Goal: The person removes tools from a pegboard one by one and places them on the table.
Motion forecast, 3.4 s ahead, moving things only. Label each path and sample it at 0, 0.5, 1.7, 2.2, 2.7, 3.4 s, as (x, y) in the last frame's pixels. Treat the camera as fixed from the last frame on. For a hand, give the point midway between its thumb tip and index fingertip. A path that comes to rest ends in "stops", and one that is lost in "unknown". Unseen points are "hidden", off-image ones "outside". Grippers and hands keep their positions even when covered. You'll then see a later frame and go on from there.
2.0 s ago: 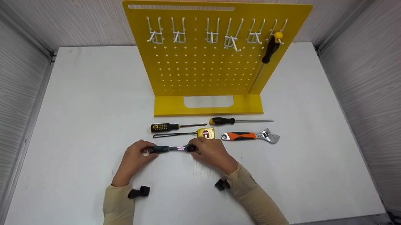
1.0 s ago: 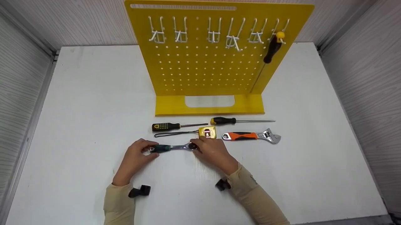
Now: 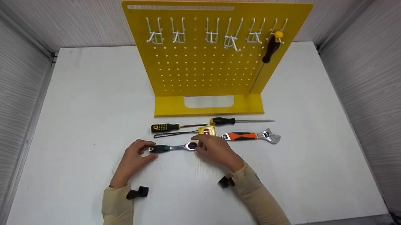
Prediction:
left hand: (154, 147) (153, 144) (168, 126) (181, 118) (194, 110) (213, 92)
right hand: (192, 141) (196, 134) (223, 112) (233, 107) (241, 99) (251, 88)

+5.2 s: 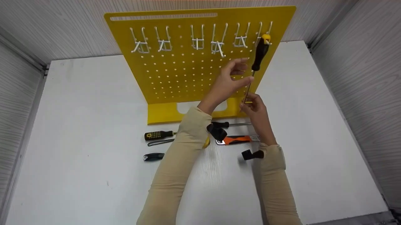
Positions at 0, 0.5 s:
left hand: (247, 67) (255, 62)

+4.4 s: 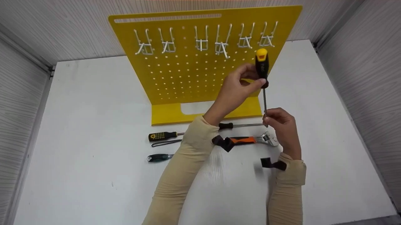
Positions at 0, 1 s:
long screwdriver with black and yellow handle: (264, 86) (252, 97)
left hand: (260, 73) (235, 89)
right hand: (261, 113) (274, 111)

